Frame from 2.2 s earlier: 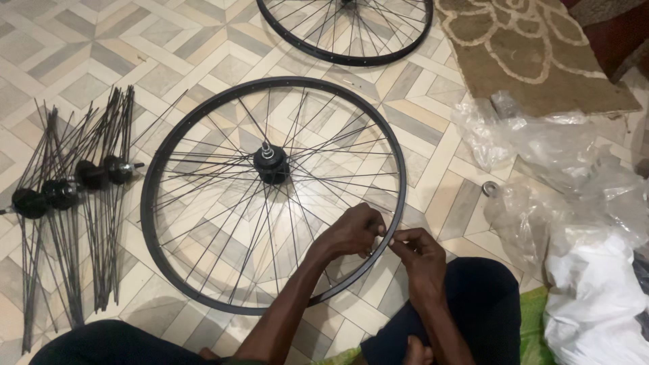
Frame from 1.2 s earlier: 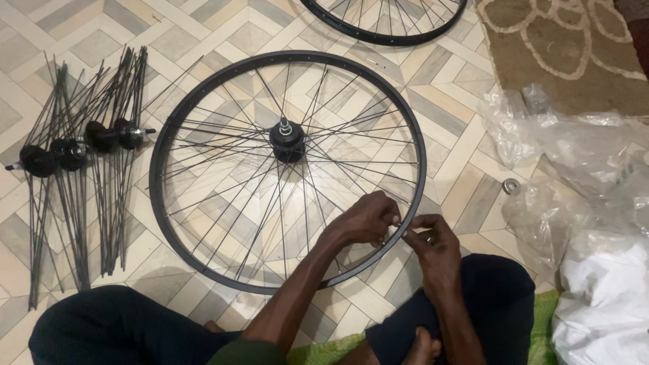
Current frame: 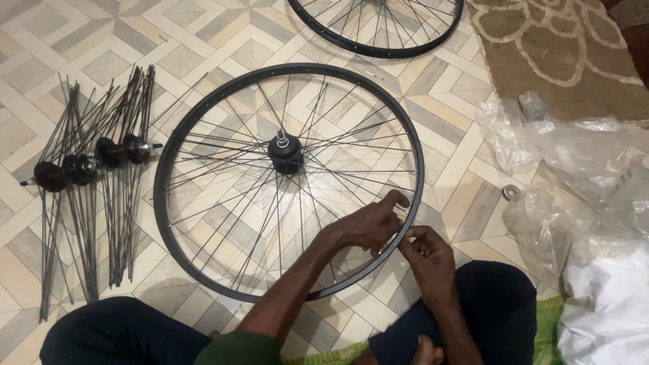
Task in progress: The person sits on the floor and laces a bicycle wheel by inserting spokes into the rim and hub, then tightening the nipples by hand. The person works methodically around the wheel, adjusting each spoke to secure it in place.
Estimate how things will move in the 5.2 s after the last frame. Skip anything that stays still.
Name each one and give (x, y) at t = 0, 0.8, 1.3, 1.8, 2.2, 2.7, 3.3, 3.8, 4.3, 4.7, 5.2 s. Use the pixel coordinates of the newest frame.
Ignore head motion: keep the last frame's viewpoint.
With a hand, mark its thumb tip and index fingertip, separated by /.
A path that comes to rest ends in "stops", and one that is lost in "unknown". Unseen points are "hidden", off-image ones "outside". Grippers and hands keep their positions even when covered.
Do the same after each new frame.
left hand: (395, 225)/(400, 207) (396, 228)/(399, 202) (392, 234)/(402, 202) (393, 229)/(400, 211) (299, 192)/(285, 163) (272, 165)/(271, 147) (272, 180)/(276, 163) (321, 176)/(307, 169) (352, 206)/(308, 181) (358, 195)/(314, 178) (362, 194)/(316, 178)
right hand: (400, 243)/(403, 237) (398, 246)/(401, 242) (399, 246)/(400, 242) (401, 250)/(404, 239) (405, 231)/(404, 212) (394, 240)/(409, 207) (394, 239)/(413, 204) (393, 239)/(413, 206) (396, 240)/(413, 205) (431, 238)/(425, 223) (420, 227)/(418, 224)

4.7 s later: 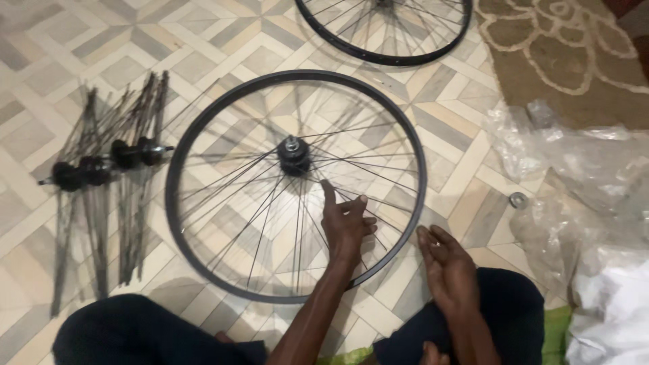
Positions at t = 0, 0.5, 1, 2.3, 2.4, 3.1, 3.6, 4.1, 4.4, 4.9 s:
left hand: (364, 200)/(320, 182) (369, 199)/(322, 183) (369, 199)/(323, 183) (402, 220)/(401, 215) (402, 222)/(404, 218) (401, 225)/(402, 211) (397, 231)/(403, 208) (394, 232)/(404, 211) (398, 229)/(404, 212) (404, 224)/(407, 211)
right hand: (437, 244)/(431, 229) (426, 233)/(424, 230) (412, 234)/(418, 229) (410, 238)/(415, 228) (408, 238)/(410, 232) (405, 241)/(410, 232) (408, 241)/(410, 236) (413, 239)/(412, 235) (411, 241)/(412, 234) (410, 244)/(418, 232)

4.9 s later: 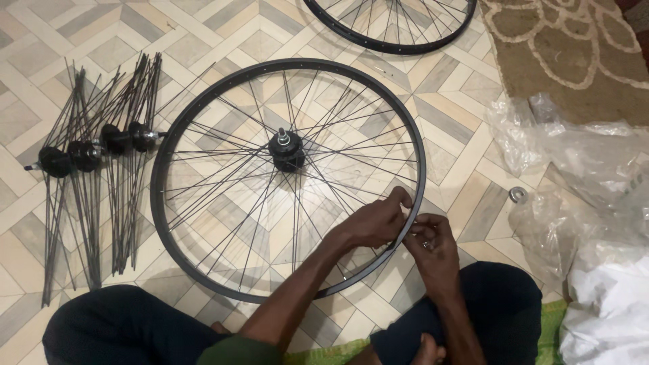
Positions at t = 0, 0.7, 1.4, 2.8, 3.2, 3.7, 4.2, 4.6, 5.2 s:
left hand: (403, 216)/(405, 203) (402, 217)/(405, 201) (402, 219)/(402, 204) (377, 231)/(385, 234) (385, 228)/(383, 235) (388, 223)/(384, 229) (392, 222)/(391, 229) (393, 222)/(389, 231) (394, 225)/(395, 222)
right hand: (408, 236)/(416, 225) (406, 233)/(408, 227) (402, 235)/(405, 229) (421, 236)/(416, 233) (402, 239)/(404, 235) (403, 239)/(410, 239) (400, 241)/(409, 240) (402, 241)/(409, 238) (400, 240)/(407, 235)

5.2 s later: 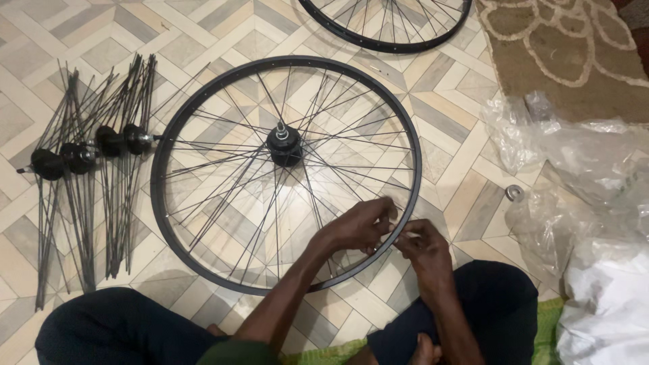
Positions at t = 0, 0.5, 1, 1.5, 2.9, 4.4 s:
black spoked bicycle wheel: (286, 172) (287, 172) (287, 172) (287, 171) (290, 172) (317, 178)
left hand: (391, 224)/(391, 221) (393, 225)/(398, 211) (392, 221)/(393, 208) (393, 222)/(397, 207) (396, 223)/(403, 196) (290, 170)/(289, 181)
right hand: (397, 240)/(404, 234) (393, 242)/(400, 232) (395, 239)/(398, 235) (398, 236)/(399, 232) (405, 239)/(405, 233) (430, 225)/(436, 218)

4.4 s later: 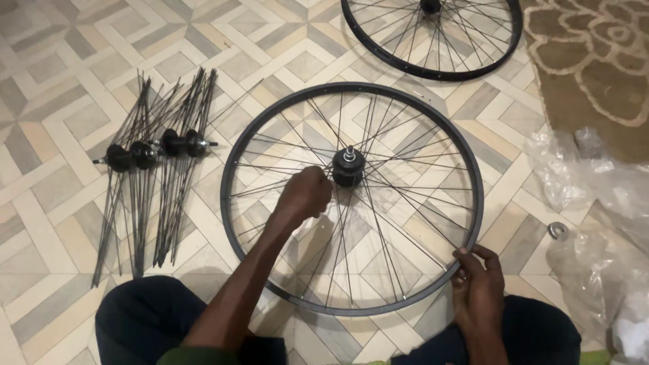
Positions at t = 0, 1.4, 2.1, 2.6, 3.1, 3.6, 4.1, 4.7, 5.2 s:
black spoked bicycle wheel: (351, 195) (352, 196) (352, 195) (351, 197) (350, 195) (340, 190) (330, 190) stops
left hand: (326, 184)/(323, 195) (322, 183)/(325, 167) (311, 193)/(318, 182) (343, 195)/(348, 191) (366, 209)/(374, 207) (389, 225)/(355, 198) (399, 210)/(362, 194) stops
right hand: (462, 255)/(469, 247) (460, 258)/(470, 248) (462, 255)/(471, 247) (459, 255)/(467, 248) (463, 256)/(470, 248) (450, 255)/(453, 245) (468, 262)/(463, 258) (464, 260)/(459, 256) (465, 264)/(465, 254)

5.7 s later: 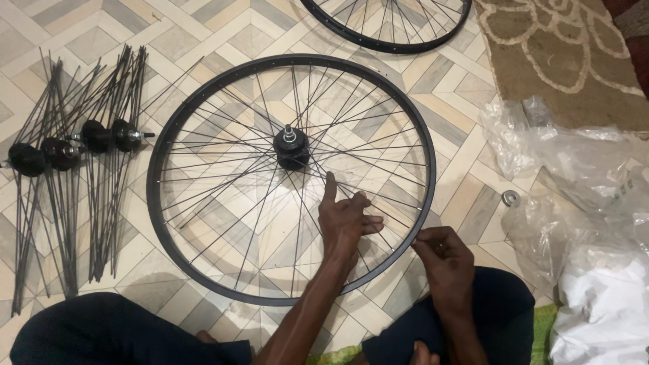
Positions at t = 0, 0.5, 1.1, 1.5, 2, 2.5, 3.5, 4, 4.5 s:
left hand: (363, 197)/(325, 178) (362, 198)/(329, 178) (362, 200)/(329, 179) (369, 205)/(351, 195) (399, 233)/(410, 211) (401, 229)/(408, 206) (396, 228)/(409, 200) (396, 231)/(407, 201) (401, 225)/(404, 202)

